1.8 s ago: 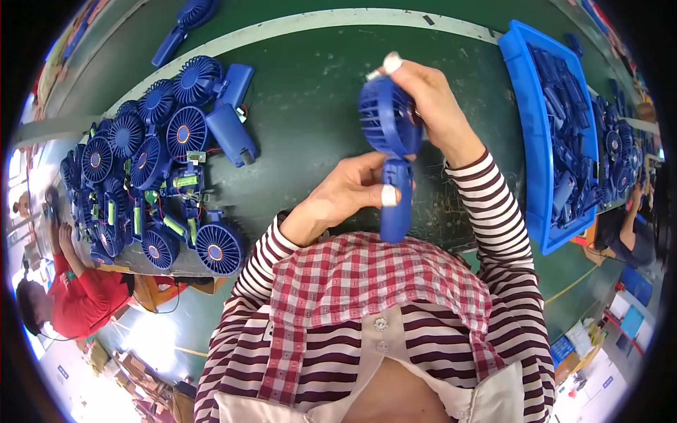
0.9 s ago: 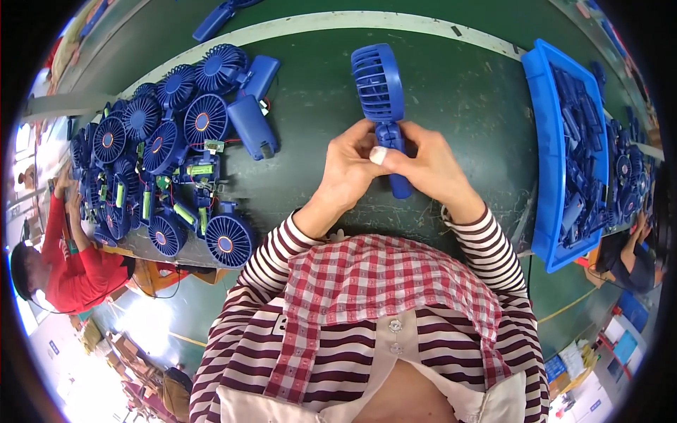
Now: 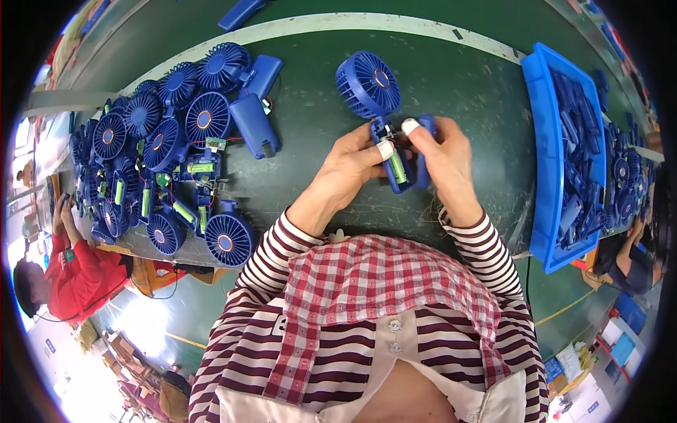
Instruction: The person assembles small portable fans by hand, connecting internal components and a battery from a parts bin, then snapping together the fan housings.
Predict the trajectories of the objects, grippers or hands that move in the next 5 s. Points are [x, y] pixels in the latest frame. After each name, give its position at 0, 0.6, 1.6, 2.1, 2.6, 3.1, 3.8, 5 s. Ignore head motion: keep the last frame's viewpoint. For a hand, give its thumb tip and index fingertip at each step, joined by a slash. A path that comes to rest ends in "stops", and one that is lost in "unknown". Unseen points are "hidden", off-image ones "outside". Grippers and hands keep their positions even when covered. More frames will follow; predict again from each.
blue handheld fan: [379, 116] [371, 121] [373, 127] [376, 126] [368, 121] [355, 122] [373, 127] [389, 132]
blue handle cover with display window: [425, 150] [448, 137] stops
left hand: [393, 142]/[398, 125] [368, 143]/[382, 133] [375, 142]/[383, 139] [372, 139]/[379, 140] [374, 129]/[381, 131] [358, 135]/[366, 127] [375, 141]/[384, 138] [391, 146]/[399, 144]
right hand: [413, 126]/[426, 124] [396, 145]/[394, 137] [395, 149]/[391, 140] [394, 145]/[391, 140] [404, 165]/[407, 140] [369, 184]/[378, 150] [561, 210]/[573, 214] [416, 178]/[431, 137]

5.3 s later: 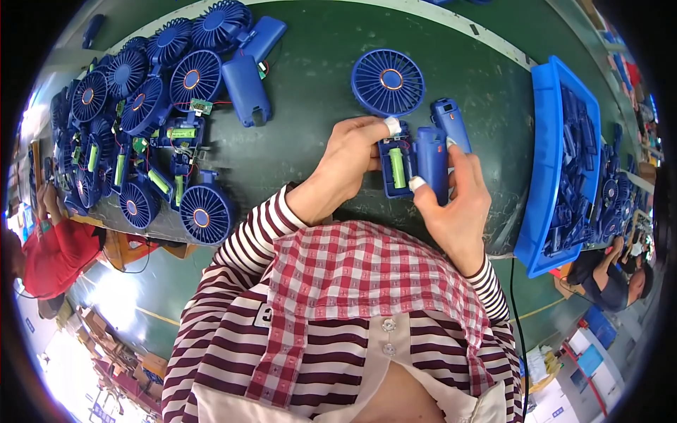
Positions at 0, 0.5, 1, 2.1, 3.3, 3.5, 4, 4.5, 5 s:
blue handheld fan: [391, 114] [393, 111] [392, 110] [390, 113] [395, 110] [394, 105] outside [527, 11] [527, 11]
blue handle cover with shiny window: [432, 164] [399, 155] [398, 151] [399, 160] [404, 159] [405, 153] outside [520, 13] [520, 13]
left hand: [392, 119]/[398, 128] [379, 100]/[398, 120] [381, 100]/[399, 122] [396, 120]/[400, 129] [407, 142]/[409, 129] [408, 133]/[409, 126] [391, 151]/[398, 132] [324, 163]/[324, 139] [265, 99]/[225, 82]
right hand: [425, 181]/[451, 145] [399, 174]/[418, 136] [397, 166]/[415, 132] [400, 156]/[388, 163] [392, 160]/[390, 147] [396, 154]/[393, 142] outside outside/[218, 407] unknown

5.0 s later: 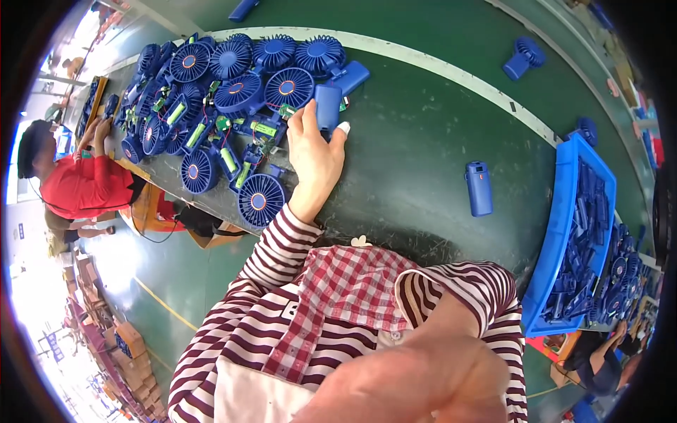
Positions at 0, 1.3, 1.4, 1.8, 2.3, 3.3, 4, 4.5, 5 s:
round blue fan head: [289, 90] [422, 153] [449, 146] [497, 154] [511, 151] [504, 144] [492, 171] [461, 156] [433, 134]
blue handle shell with green battery: [328, 108] [429, 213] [420, 202] [429, 196] [426, 196] [418, 184] [419, 190] [422, 201] [412, 193]
left hand: [340, 128]/[313, 103] [401, 217]/[417, 220] [393, 203]/[408, 203] [412, 202]/[436, 172] [430, 193]/[434, 182] [411, 188]/[426, 156] [432, 181]/[436, 180] [444, 193]/[441, 188] [430, 157]/[431, 171]
right hand: outside [426, 154]/[452, 122] [446, 144]/[476, 120] [507, 158]/[507, 147] [522, 160]/[520, 145] [514, 152]/[512, 139] [511, 181]/[502, 159] [475, 161]/[471, 144] [442, 200]/[450, 186]

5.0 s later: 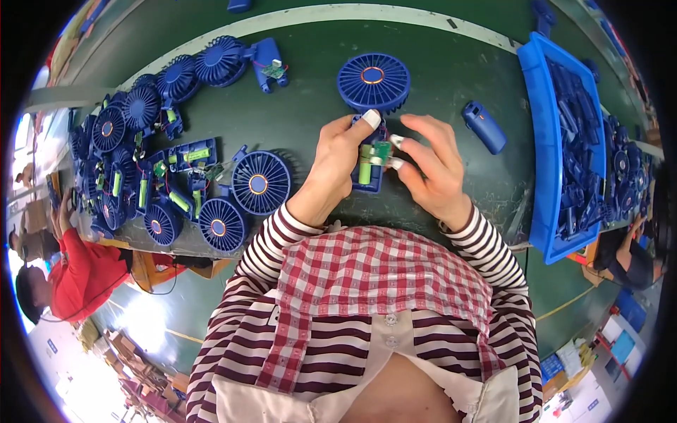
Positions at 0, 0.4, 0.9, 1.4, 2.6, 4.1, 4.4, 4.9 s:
round blue fan head: [373, 82] [409, 104] [400, 100] [399, 99] [382, 89] [382, 95] [381, 96] [387, 102]
blue handle shell with green battery: [368, 159] [381, 184] [379, 177] [379, 175] [390, 162] [385, 171] [385, 172] [391, 178]
left hand: [374, 112]/[382, 126] [393, 136]/[402, 149] [388, 134]/[397, 146] [381, 130]/[393, 138] [371, 113]/[395, 122] [371, 121]/[386, 131] [374, 124]/[388, 137] [394, 150]/[401, 153]
right hand: [404, 154]/[407, 137] [400, 151]/[388, 137] [393, 152]/[388, 141] [393, 153]/[394, 146] [415, 134]/[410, 128] [414, 149]/[406, 140] [410, 156]/[406, 146] [410, 163]/[407, 155]

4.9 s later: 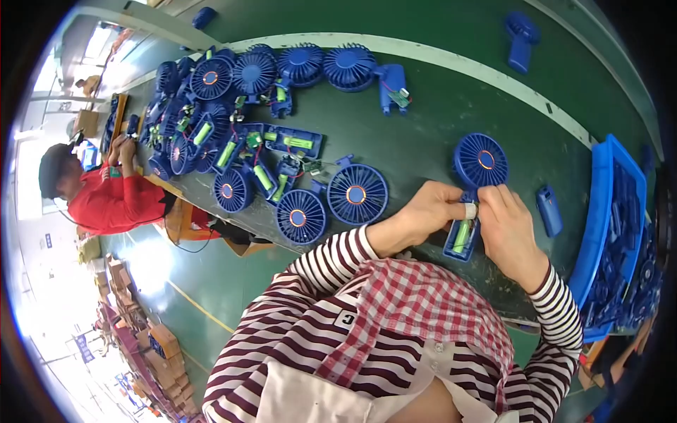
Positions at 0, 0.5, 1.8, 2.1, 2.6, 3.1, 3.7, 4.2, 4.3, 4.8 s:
round blue fan head: [481, 162] [478, 156] [462, 131] [460, 129] [452, 118] [459, 120] [461, 123] [470, 141] [471, 143] [461, 141]
blue handle shell with green battery: [463, 228] [460, 220] [461, 202] [463, 198] [459, 192] [461, 194] [459, 197] [453, 210] stops
left hand: [474, 206]/[477, 210] [467, 194]/[469, 202] [466, 176]/[468, 176] [466, 174]/[467, 170] [462, 167]/[463, 165] [464, 166]/[466, 165] [464, 169]/[464, 170] [463, 186]/[464, 186] [463, 186]/[464, 187] [461, 178]/[463, 184]
right hand: [484, 222]/[485, 214] [480, 210]/[482, 207] [481, 192]/[485, 178] [468, 188]/[476, 169] [469, 190]/[483, 163] [482, 205]/[504, 165] [484, 209]/[505, 171] [468, 225]/[460, 209] [466, 225]/[457, 207] [475, 196]/[477, 187]

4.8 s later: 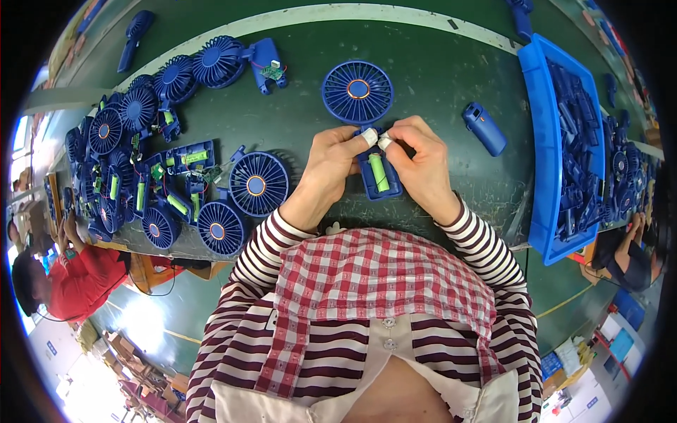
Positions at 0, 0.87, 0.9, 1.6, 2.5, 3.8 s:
blue handle cover with display window: [483, 129] [482, 126] [482, 127] [430, 147] [380, 154] [386, 159]
left hand: [371, 130]/[377, 135] [376, 130]/[378, 135] [376, 130]/[378, 135] [370, 124]/[375, 133] [356, 107]/[379, 126] [380, 119]/[384, 130]
right hand: [393, 143]/[391, 134] [485, 136]/[504, 114] [484, 138]/[502, 115] [427, 161]/[448, 125] [381, 167]/[392, 128] [375, 189]/[405, 138]

